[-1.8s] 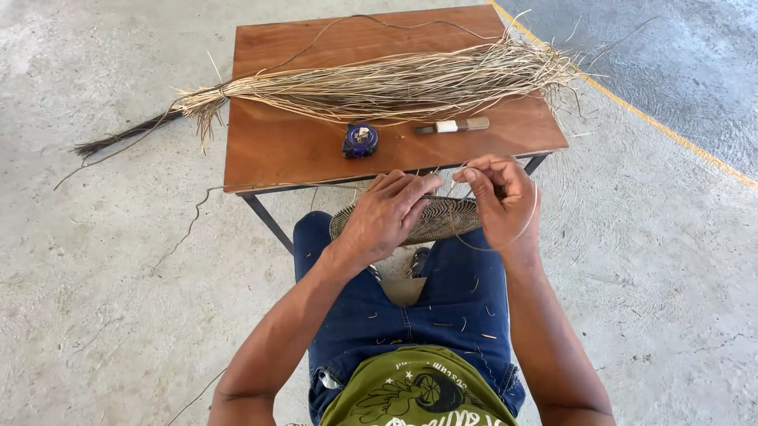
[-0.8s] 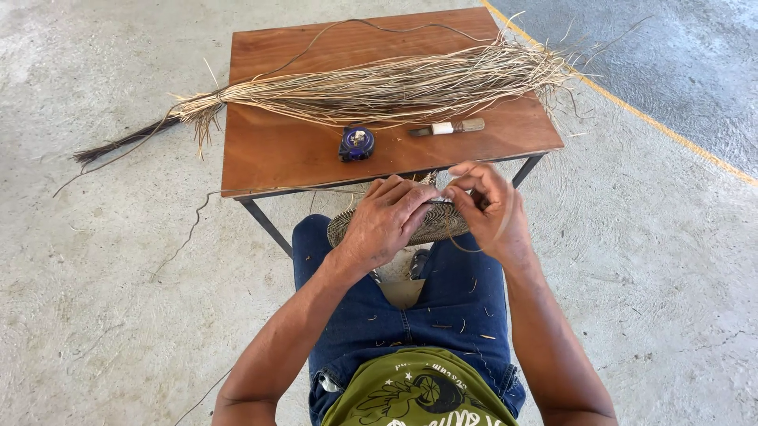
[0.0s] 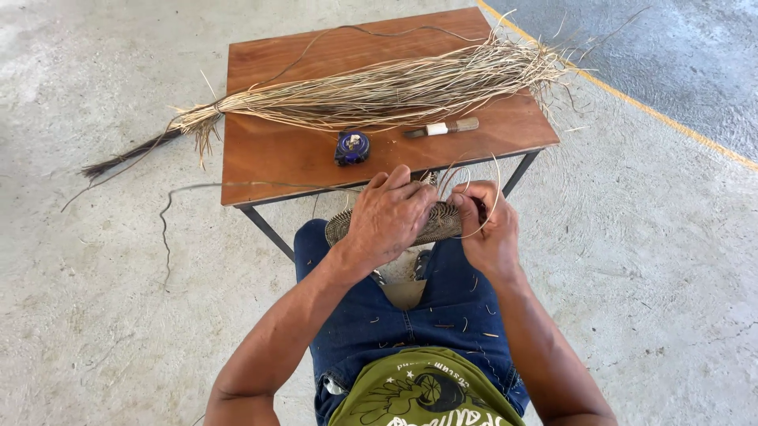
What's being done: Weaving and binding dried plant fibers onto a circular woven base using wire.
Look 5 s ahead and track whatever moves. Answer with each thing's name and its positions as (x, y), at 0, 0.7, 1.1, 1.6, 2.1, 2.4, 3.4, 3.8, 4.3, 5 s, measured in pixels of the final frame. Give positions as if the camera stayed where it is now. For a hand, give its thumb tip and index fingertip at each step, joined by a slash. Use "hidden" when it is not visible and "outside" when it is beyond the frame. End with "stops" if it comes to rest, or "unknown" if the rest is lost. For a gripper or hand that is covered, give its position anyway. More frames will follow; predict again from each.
round woven fiber base: (406, 226) (406, 226) (404, 227) (406, 224) (408, 246) (401, 244) (415, 232) (414, 220) (407, 220) (408, 226)
thin pale fiber strand: (493, 211) (469, 148) (449, 141) (471, 222) (483, 309) (469, 333) (459, 152) (457, 141) (449, 109) (452, 124)
blue-handled awl tool: (480, 211) (488, 229) (493, 241) hidden hidden hidden (495, 213) (488, 195) hidden hidden
long dark wire: (201, 186) (206, 204) (200, 209) (206, 213) (224, 239) (219, 244) (203, 220) (211, 210) (216, 203) (217, 199)
left hand: (432, 209)/(434, 196) (431, 202)/(448, 189) (426, 203)/(445, 187) (423, 214)/(444, 191) (422, 267)/(420, 253) (423, 266)/(425, 255) (438, 207)/(437, 196) (439, 191)/(441, 183) (435, 177)/(456, 164) (440, 187)/(457, 172)
right hand: (456, 193)/(458, 191) (447, 215)/(447, 203) (454, 224)/(460, 209) (498, 226)/(485, 226) (451, 257)/(453, 245) (441, 260)/(449, 253) (465, 207)/(473, 192) (463, 180)/(466, 175) (473, 160)/(478, 158) (455, 211)/(472, 193)

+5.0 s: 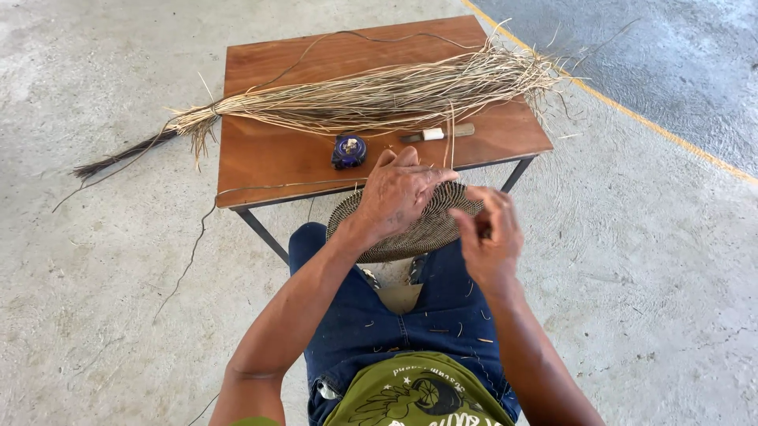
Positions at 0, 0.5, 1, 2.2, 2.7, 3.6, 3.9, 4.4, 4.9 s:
thin pale fiber strand: (452, 124) (456, 143) (474, 249) (502, 224) (492, 193) (455, 139) (472, 218) (489, 148) (469, 148)
blue-handled awl tool: hidden (587, 279) (495, 192) hidden hidden hidden (515, 235) (500, 207) (487, 182)
left hand: (439, 187)/(456, 173) (435, 195)/(458, 178) (440, 203)/(443, 192) (442, 209)/(441, 200) (441, 195)/(435, 191) (429, 198)/(453, 178) (426, 196)/(455, 179) (433, 206)/(453, 189) (437, 209)/(457, 194)
right hand: (454, 210)/(472, 193) (601, 257)/(634, 245) (465, 178)/(463, 171) (454, 192)/(456, 197) (461, 197)/(465, 184) (448, 201)/(454, 188) (475, 209)/(478, 207) (471, 183)/(469, 181) (487, 114)/(477, 116)

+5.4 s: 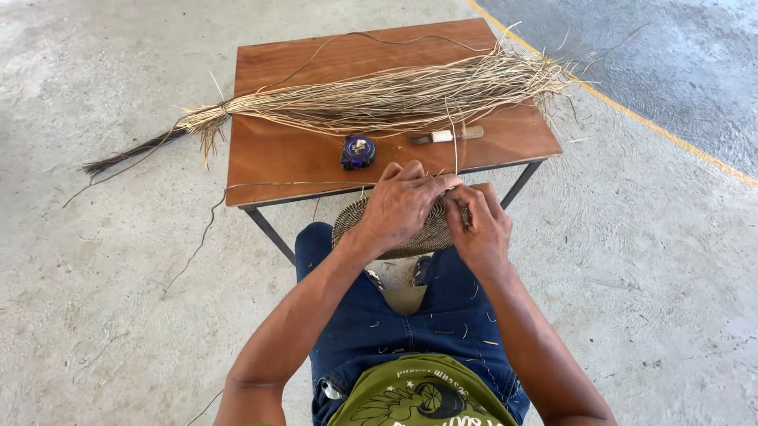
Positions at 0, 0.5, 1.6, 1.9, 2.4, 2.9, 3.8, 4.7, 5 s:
thin pale fiber strand: (456, 134) (462, 126) (491, 207) (493, 210) (496, 220) (491, 233) (491, 239) (450, 232) (441, 208)
blue-handled awl tool: (465, 215) hidden hidden hidden (492, 194) (492, 198) hidden (466, 293) (432, 295)
long dark wire: (225, 191) (224, 190) (223, 195) (224, 195) (224, 199) (223, 200) (222, 203) (226, 222) (241, 248)
left hand: (438, 200)/(458, 176) (440, 199)/(459, 178) (434, 200)/(434, 191) (434, 203)/(436, 194) (436, 214)/(438, 200) (430, 217)/(442, 202) (431, 219)/(434, 206) (421, 208)/(420, 196) (419, 206)/(416, 190)
right hand: (448, 200)/(456, 191) (444, 219)/(456, 202) (460, 171)/(462, 166) (464, 175)/(467, 170) (464, 182)/(465, 177) (464, 184)/(464, 179) (448, 201)/(449, 200) (477, 238)/(476, 230) (427, 316)/(424, 294)

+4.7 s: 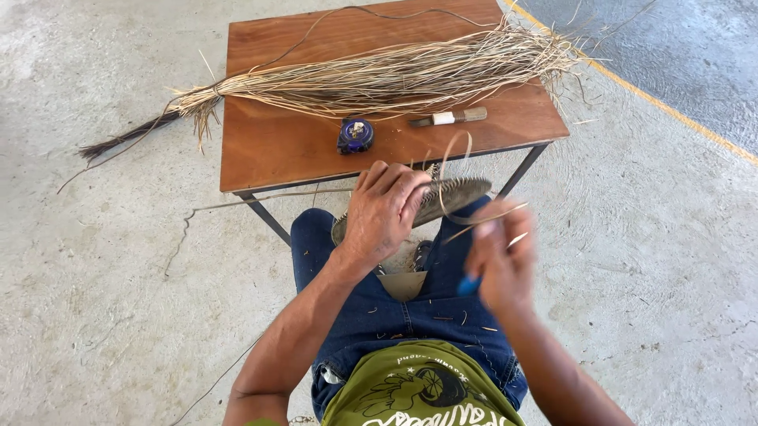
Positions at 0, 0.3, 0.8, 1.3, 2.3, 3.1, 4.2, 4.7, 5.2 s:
round woven fiber base: (412, 211) (417, 202) (426, 201) (430, 205) stops
thin pale fiber strand: (457, 218) (449, 192) (455, 214) (459, 216) (447, 189) (443, 192) (453, 180) (459, 185) (459, 183)
blue-handled awl tool: (473, 280) (437, 281) (449, 245) (452, 250) (459, 257) (451, 261) (454, 255) stops
long dark wire: (225, 205) (241, 232) (236, 258) (239, 262) (245, 311) (241, 301) (249, 308) (250, 300) (250, 295)
left hand: (428, 192)/(427, 180) (426, 190)/(423, 174) (431, 204)/(428, 192) (438, 209)/(437, 194) (436, 217)/(433, 207) (430, 223)/(422, 222) (428, 222)/(420, 215) stops
right hand: (485, 224)/(485, 215) (430, 302)/(428, 280) (453, 226)/(447, 209) (462, 229)/(451, 212) (457, 230)/(447, 212) (447, 239)/(442, 219) (453, 231)/(446, 212) stops

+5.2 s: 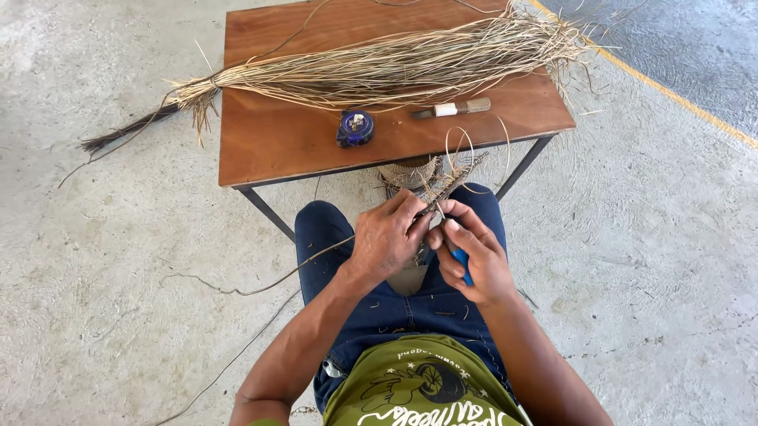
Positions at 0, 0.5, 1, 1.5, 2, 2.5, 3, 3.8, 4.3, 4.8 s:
round woven fiber base: (430, 205) (430, 203) (429, 207) (430, 204) (427, 203) (422, 211) (420, 223) (412, 213) stops
thin pale fiber strand: (457, 178) (460, 181) (459, 180) (458, 176) (451, 158) (469, 203) (469, 243) (489, 215) (489, 211) (473, 202)
blue-handled awl tool: (457, 251) (452, 254) (448, 256) (447, 240) (451, 233) (518, 198) (504, 227) hidden hidden hidden
long dark wire: (249, 293) (248, 295) (237, 300) (236, 312) (225, 302) (189, 228) (199, 232) (192, 182) (149, 136) (138, 148)
left hand: (432, 216)/(423, 210) (432, 217)/(422, 212) (430, 220)/(421, 213) (425, 218)/(419, 208) (421, 207)/(413, 196) (407, 202)/(404, 190) (405, 223)/(403, 213) (418, 196)/(399, 189) (425, 178)/(399, 172) (418, 193)/(389, 183)
right hand: (454, 225)/(444, 208) (447, 232)/(442, 212) (443, 236)/(439, 215) (438, 239)/(433, 215) (446, 234)/(441, 209) (483, 190)/(488, 180) (474, 219)/(481, 213) (457, 203)/(456, 190) (453, 205)/(450, 191) (456, 217)/(442, 200)

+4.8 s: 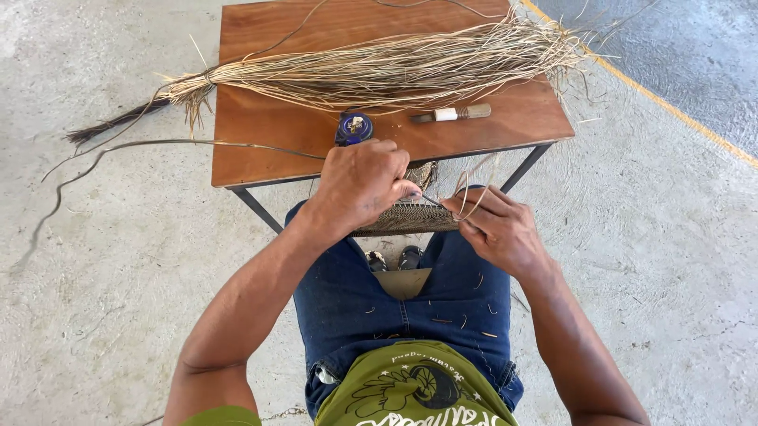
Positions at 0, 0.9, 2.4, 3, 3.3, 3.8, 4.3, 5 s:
thin pale fiber strand: (476, 206) (470, 212) (469, 274) (499, 199) (498, 193) (485, 169) (457, 145) (550, 188)
blue-handled awl tool: hidden hidden (491, 260) (504, 212) (504, 209) (496, 161) (482, 211) (656, 219)
long dark wire: (136, 143) (184, 262) (209, 264) (203, 230) (197, 222) (209, 222) (198, 223) (199, 235)
left hand: (421, 195)/(392, 185) (427, 225)/(418, 211) (434, 248)/(419, 241) (453, 198)/(455, 188) (448, 197)/(451, 184) (433, 195)/(465, 176) (443, 187)/(459, 168) (441, 190)/(460, 169)
right hand: (458, 221)/(445, 204) (444, 250)/(445, 211) (461, 247)/(459, 234) (473, 203)/(472, 190) (472, 190)/(476, 185) (460, 163)/(465, 162) (459, 187)/(462, 184) (637, 172)/(642, 181)

